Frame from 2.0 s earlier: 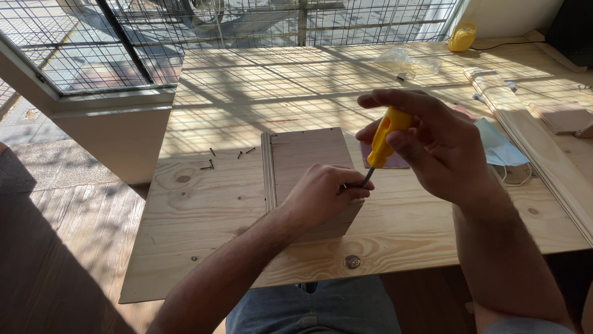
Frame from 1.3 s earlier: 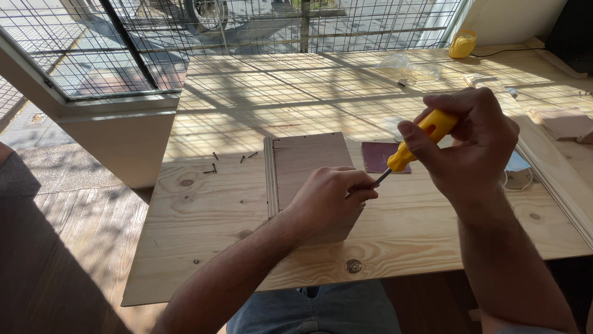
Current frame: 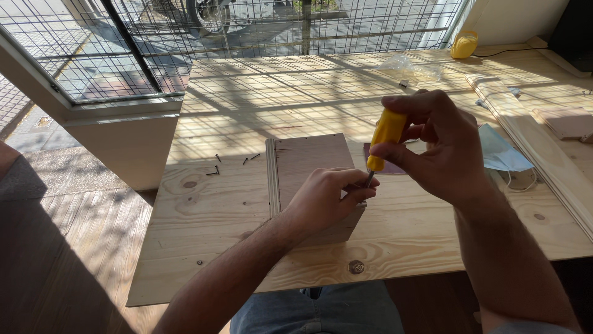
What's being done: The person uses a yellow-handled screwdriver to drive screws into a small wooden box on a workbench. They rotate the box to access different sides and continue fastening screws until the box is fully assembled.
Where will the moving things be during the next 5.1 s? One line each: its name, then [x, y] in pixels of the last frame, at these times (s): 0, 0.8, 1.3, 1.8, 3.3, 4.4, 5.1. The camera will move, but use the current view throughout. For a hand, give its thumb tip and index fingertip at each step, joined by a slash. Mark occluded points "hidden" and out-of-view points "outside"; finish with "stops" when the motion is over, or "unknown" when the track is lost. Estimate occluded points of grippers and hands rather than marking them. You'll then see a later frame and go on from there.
yellow-handled screwdriver: [382, 148] [390, 149] [392, 147] [396, 151] [392, 154] [395, 155] [388, 152]
left hand: [373, 192]/[374, 186] [374, 193]/[380, 185] [377, 186]/[379, 180] [378, 184]/[385, 183] [383, 160]/[392, 179] [391, 172]/[398, 167] [386, 167]/[395, 157]
right hand: [372, 152]/[392, 104] [376, 153]/[393, 107] [377, 135]/[400, 100] [376, 133]/[409, 109] [426, 144]/[391, 139] [395, 134]/[399, 116] [389, 116]/[382, 122]

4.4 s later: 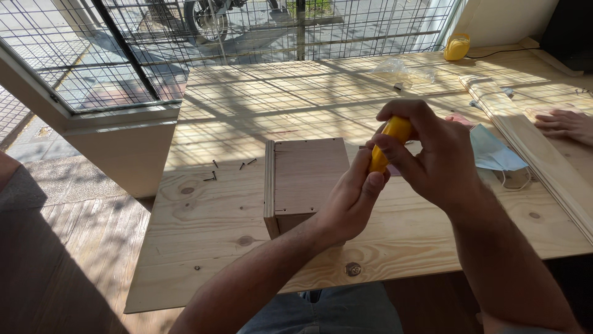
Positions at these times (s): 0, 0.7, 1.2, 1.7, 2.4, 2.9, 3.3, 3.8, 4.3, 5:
yellow-handled screwdriver: [382, 156] [375, 153] [376, 157] [376, 164] [372, 165] [378, 157] [372, 157] [381, 155] [375, 152] [369, 159]
left hand: [379, 173]/[386, 168] [375, 168]/[384, 158] [369, 163]/[388, 176] [369, 164]/[378, 193] [375, 179]/[380, 182] [310, 183]/[314, 181] [304, 187]/[316, 179] [304, 186]/[315, 178] [302, 187]/[314, 179] [317, 205]/[315, 181]
right hand: [380, 135]/[385, 118] [375, 118]/[369, 125] [379, 123]/[374, 129] [389, 117]/[383, 147] [393, 98]/[386, 134] [394, 111]/[384, 130] [376, 110]/[369, 142] [386, 118]/[391, 155] [391, 103]/[399, 136] [373, 121]/[363, 147]

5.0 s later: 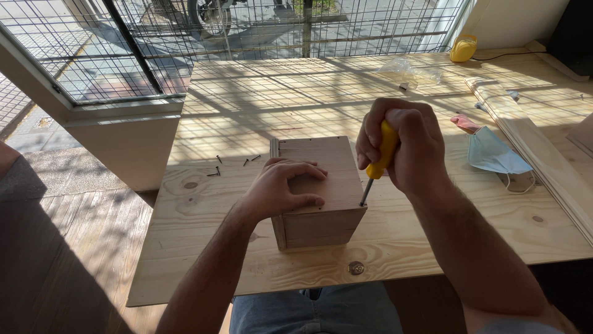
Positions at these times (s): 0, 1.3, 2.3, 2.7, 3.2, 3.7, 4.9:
yellow-handled screwdriver: [381, 158] [393, 153] [393, 155] [393, 152] [391, 160] [395, 161] [385, 156]
right hand: [386, 119]/[375, 146] [418, 107]/[402, 127] [415, 114]/[397, 135] [417, 104]/[401, 125] [401, 126]/[387, 151] [407, 124]/[393, 152] [407, 118]/[414, 151]

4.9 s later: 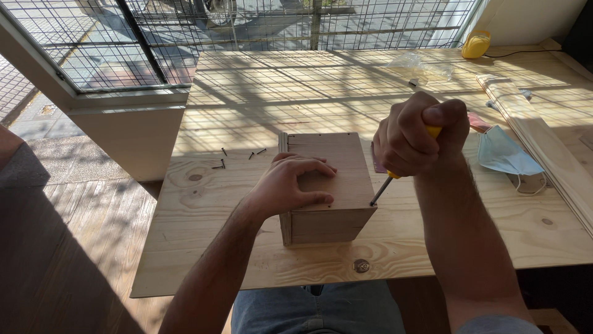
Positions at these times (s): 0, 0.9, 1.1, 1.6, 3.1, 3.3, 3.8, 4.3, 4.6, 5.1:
yellow-handled screwdriver: [404, 158] [405, 161] [409, 158] [472, 188] [422, 182] [421, 182] [442, 162] [380, 155] [363, 162] [347, 161]
small dark screw: [223, 163] [223, 163] [223, 163] hidden hidden hidden [326, 204] stops
left hand: [334, 202]/[330, 176] [332, 189]/[332, 178] [331, 185]/[331, 178] [236, 171]/[231, 162] [328, 201]/[332, 198] [329, 203]/[333, 199] [331, 207]/[334, 202] [329, 207]/[333, 205] stops
right hand: [430, 118]/[434, 153] [432, 116]/[422, 142] [437, 109]/[418, 134] [500, 160]/[501, 168] [443, 166]/[435, 176] [445, 164]/[437, 174] [487, 129]/[490, 127] [379, 136]/[401, 118] [342, 168]/[364, 128] [326, 157]/[333, 128]

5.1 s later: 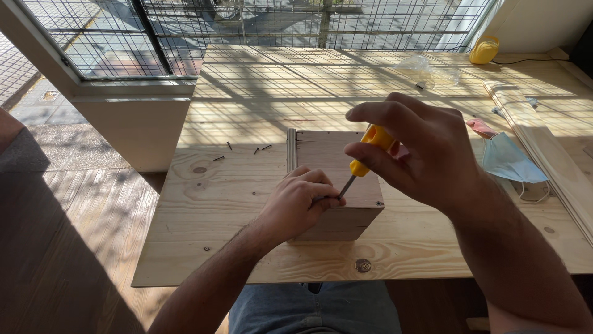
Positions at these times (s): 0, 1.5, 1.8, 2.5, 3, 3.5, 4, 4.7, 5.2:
yellow-handled screwdriver: [368, 153] [368, 146] [372, 147] [369, 156] [371, 149] [369, 146] [383, 155] [358, 154] [356, 147]
left hand: [339, 201]/[343, 202] [349, 196]/[349, 192] [347, 193]/[353, 192] [349, 197]/[352, 192] [348, 194]/[352, 191] [350, 195]/[353, 195] [345, 195]/[356, 198] [347, 194]/[356, 197] [350, 199]/[358, 193]
right hand: [346, 148]/[355, 119] [358, 144]/[349, 104] [348, 135]/[369, 113] [341, 153]/[370, 132] [355, 147]/[361, 113] [380, 151]/[356, 100] [392, 157]/[378, 149] [355, 106]/[362, 142] [350, 83]/[358, 128]

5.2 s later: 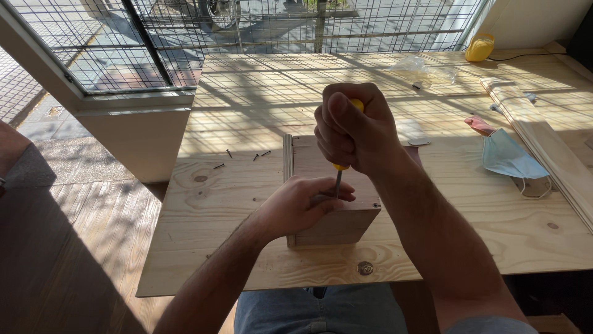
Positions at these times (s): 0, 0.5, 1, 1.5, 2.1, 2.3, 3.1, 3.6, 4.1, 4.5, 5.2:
yellow-handled screwdriver: [344, 152] [337, 159] [351, 149] [349, 150] [350, 158] [345, 154] [349, 163] [350, 161] [360, 168] [353, 155] [338, 159]
right hand: [334, 91]/[345, 133] [311, 105]/[329, 146] [343, 79]/[345, 124] [347, 75]/[346, 126] [335, 135]/[357, 155] [337, 89]/[355, 127] [381, 125]/[378, 162] [374, 122]/[383, 155] [391, 161]/[397, 169] [346, 93]/[352, 132] [308, 107]/[335, 143]

